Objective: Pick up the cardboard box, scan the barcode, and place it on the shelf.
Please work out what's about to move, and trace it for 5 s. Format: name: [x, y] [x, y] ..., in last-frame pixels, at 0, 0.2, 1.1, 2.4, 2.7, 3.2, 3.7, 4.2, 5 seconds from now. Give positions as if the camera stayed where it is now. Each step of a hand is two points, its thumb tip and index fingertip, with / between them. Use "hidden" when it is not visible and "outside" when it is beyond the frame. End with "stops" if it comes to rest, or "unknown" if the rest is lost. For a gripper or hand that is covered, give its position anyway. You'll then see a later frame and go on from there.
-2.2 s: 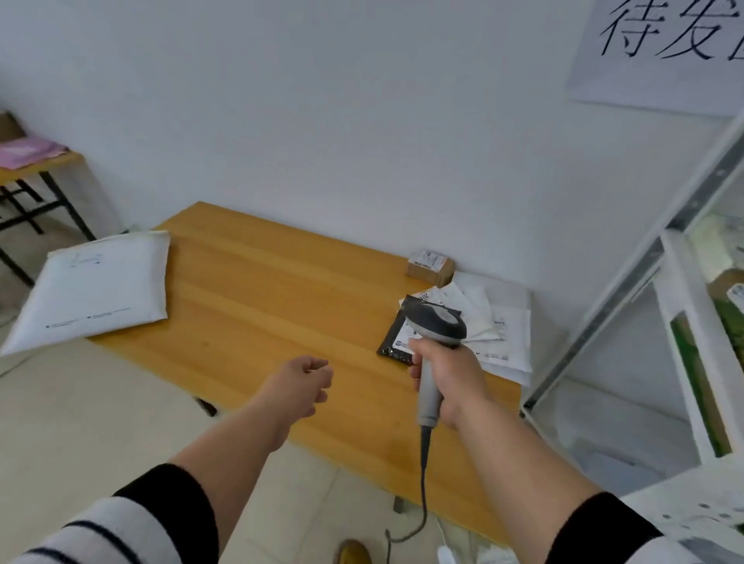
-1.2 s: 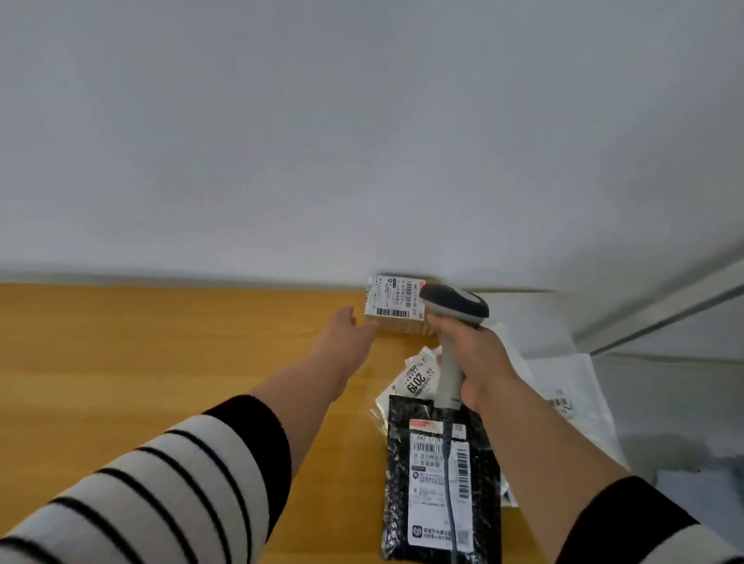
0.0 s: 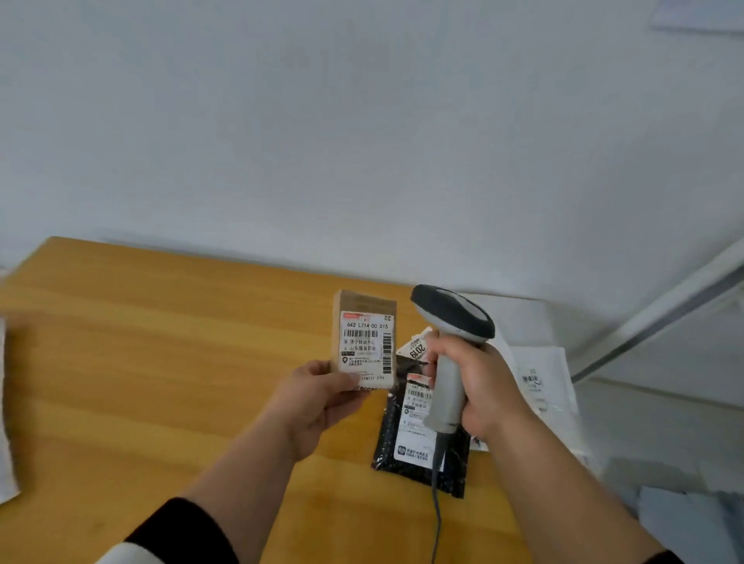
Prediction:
grey barcode scanner: [450, 347] [438, 397] outside hidden hidden hidden hidden hidden hidden
small cardboard box: [364, 340] [350, 345] [299, 507] hidden hidden hidden hidden hidden hidden
left hand: [358, 381]/[352, 372] [349, 395]/[341, 380] outside/[282, 561] unknown
right hand: [422, 342]/[425, 347] [403, 402]/[405, 404] outside unknown

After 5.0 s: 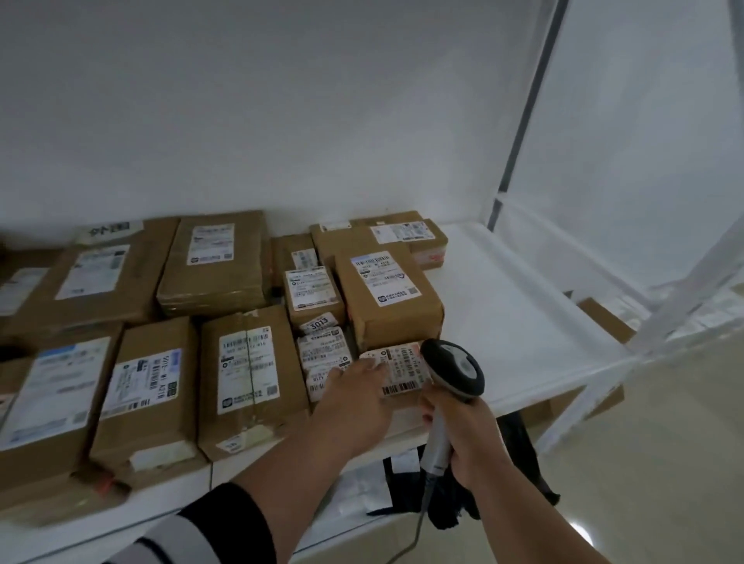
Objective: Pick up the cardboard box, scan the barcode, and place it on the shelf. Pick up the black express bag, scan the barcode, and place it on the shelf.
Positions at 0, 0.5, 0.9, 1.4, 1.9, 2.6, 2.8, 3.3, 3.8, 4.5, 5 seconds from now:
grey barcode scanner: [448, 395] [318, 461] outside hidden outside outside outside outside outside hidden hidden
small cardboard box: [395, 371] [415, 373] stops
left hand: [388, 391]/[382, 357] [212, 472]/[226, 461] outside unknown
right hand: [421, 392]/[425, 384] [281, 458]/[292, 444] outside unknown

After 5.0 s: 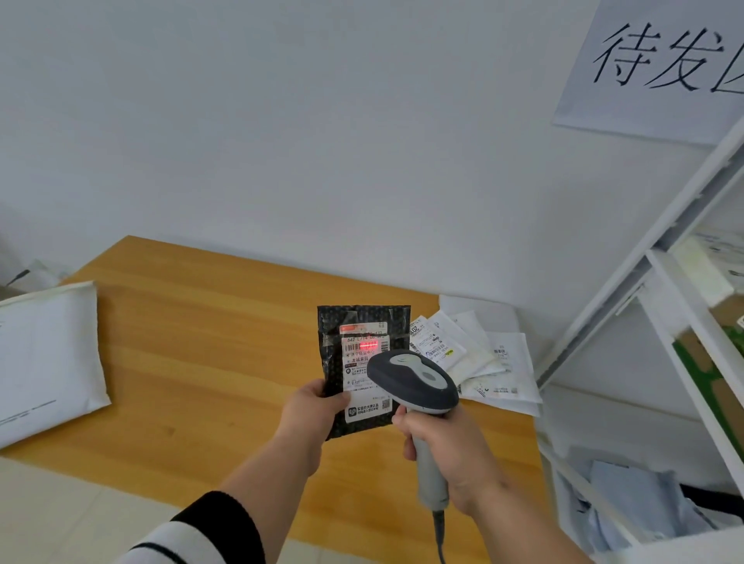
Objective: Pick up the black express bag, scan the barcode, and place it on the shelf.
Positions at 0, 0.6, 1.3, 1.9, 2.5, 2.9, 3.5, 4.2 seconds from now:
grey barcode scanner: [421, 412] [447, 441] outside outside outside outside outside outside
small black bubble mailer: [363, 370] [376, 380] outside outside outside outside outside outside
bulky grey plastic parcel: [637, 502] [637, 502] [637, 502] [637, 502] [637, 502] [637, 502] [637, 502] [646, 531]
left hand: [345, 392]/[345, 385] [356, 401]/[356, 393] outside outside outside outside outside outside
right hand: [396, 422]/[398, 420] [416, 448]/[415, 441] outside outside outside outside outside outside

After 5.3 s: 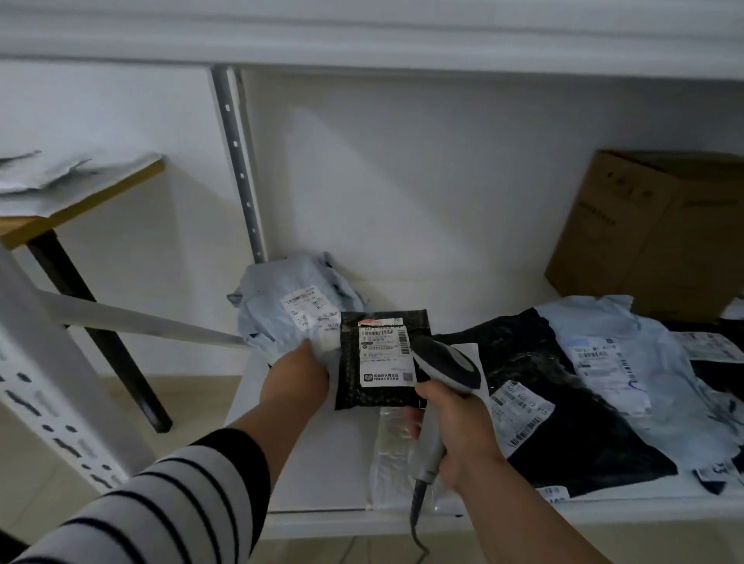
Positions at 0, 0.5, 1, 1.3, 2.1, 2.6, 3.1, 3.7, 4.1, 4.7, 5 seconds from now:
grey barcode scanner: [439, 393] [419, 397] [405, 405] [389, 434] [452, 413] [523, 411] [550, 443] [620, 406] [572, 419] [561, 366] [549, 357]
small black bubble mailer: [382, 358] [360, 363] [340, 373] [312, 413] [279, 450] [294, 438] stops
bulky grey plastic parcel: [296, 308] [305, 300] [316, 312] stops
translucent white plastic parcel: [401, 448] [401, 448] [401, 448] [401, 448] [413, 426] [445, 417] [471, 402] [466, 380] [456, 374] [437, 330] [440, 324]
crumpled black plastic parcel: [552, 405] [552, 405] [552, 405] [552, 405] [552, 405] [568, 398] [573, 386] [544, 382] [529, 364] [510, 335] [508, 320]
light blue plastic parcel: [637, 374] [637, 374] [637, 374] [637, 374] [637, 374] [637, 374] [637, 374] [657, 356] [625, 360] [600, 327] [591, 316]
left hand: [317, 362]/[312, 347] [303, 363]/[299, 370] [303, 351]/[290, 356] [282, 418]/[266, 391] [396, 468]/[375, 415] [436, 505]/[416, 412] [487, 496]/[451, 410] [481, 458]/[475, 384] [494, 465]/[484, 409] [458, 394]/[452, 360] [486, 401]/[474, 373]
right hand: [412, 390]/[408, 388] [391, 395]/[389, 391] [377, 404]/[373, 397] [359, 439]/[358, 440] [422, 405]/[437, 420] [499, 403]/[509, 423] [525, 423]/[533, 426] [597, 394]/[629, 402] [548, 419]/[552, 419] [537, 363]/[545, 371] [523, 350]/[530, 355]

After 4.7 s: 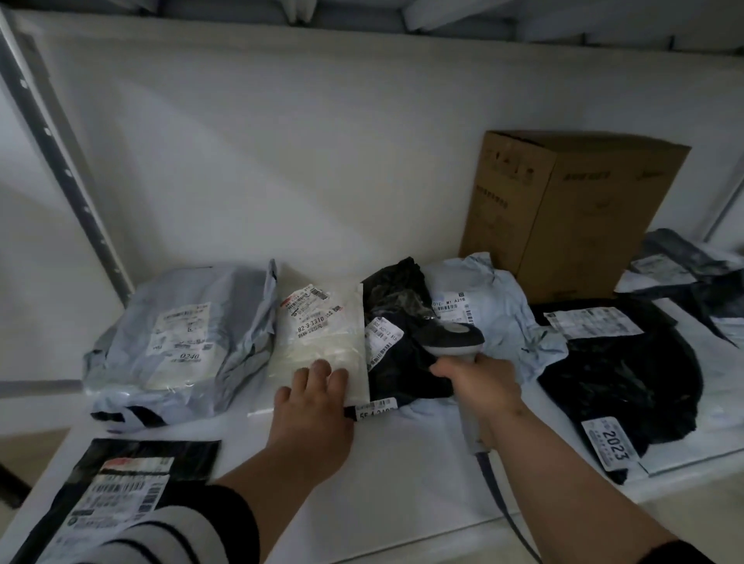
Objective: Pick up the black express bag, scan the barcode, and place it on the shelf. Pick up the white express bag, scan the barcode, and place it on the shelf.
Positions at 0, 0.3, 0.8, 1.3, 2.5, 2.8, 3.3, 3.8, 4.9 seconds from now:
grey barcode scanner: [456, 365] [447, 356] [441, 345] [433, 433] hidden hidden hidden hidden hidden
translucent white plastic parcel: [319, 341] [320, 333] [315, 317] [314, 327] stops
crumpled black plastic parcel: [398, 337] [398, 319] [388, 305] [386, 325] stops
light blue plastic parcel: [491, 316] [483, 305] [472, 290] [484, 303] stops
left hand: [349, 413]/[344, 372] [380, 416]/[369, 384] [371, 403]/[366, 378] [374, 489]/[361, 444] unknown
right hand: [429, 366]/[441, 373] [417, 352]/[430, 355] [415, 344]/[424, 349] [398, 440]/[405, 453] unknown

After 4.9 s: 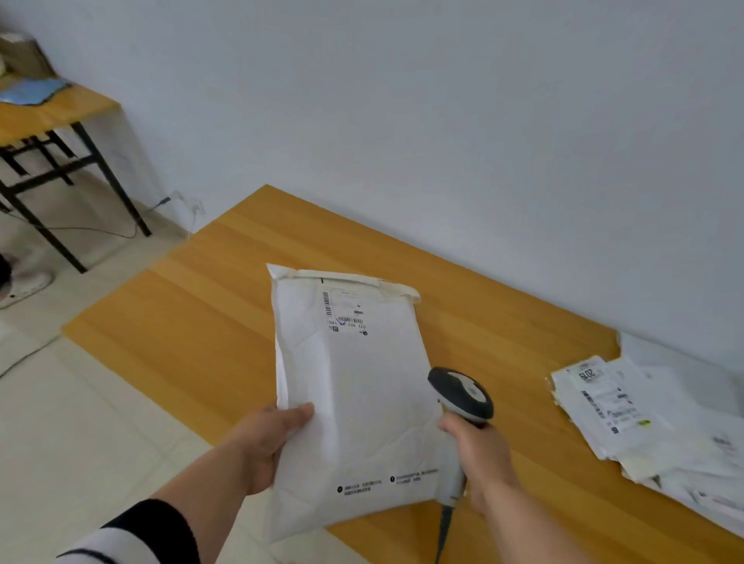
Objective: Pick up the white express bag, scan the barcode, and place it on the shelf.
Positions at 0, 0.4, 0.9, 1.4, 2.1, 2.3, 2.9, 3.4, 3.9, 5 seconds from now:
grey barcode scanner: [457, 419] [487, 425] [530, 450] [571, 495] outside hidden hidden hidden hidden hidden
large white padded mailer: [353, 398] [388, 406] [396, 407] [404, 434] outside outside hidden hidden hidden hidden
left hand: [317, 413]/[316, 407] [352, 443]/[349, 431] [356, 468]/[356, 451] [362, 502]/[363, 481] outside outside unknown
right hand: [436, 426]/[441, 434] [456, 427]/[464, 440] [489, 449]/[500, 468] [527, 499]/[530, 512] outside unknown

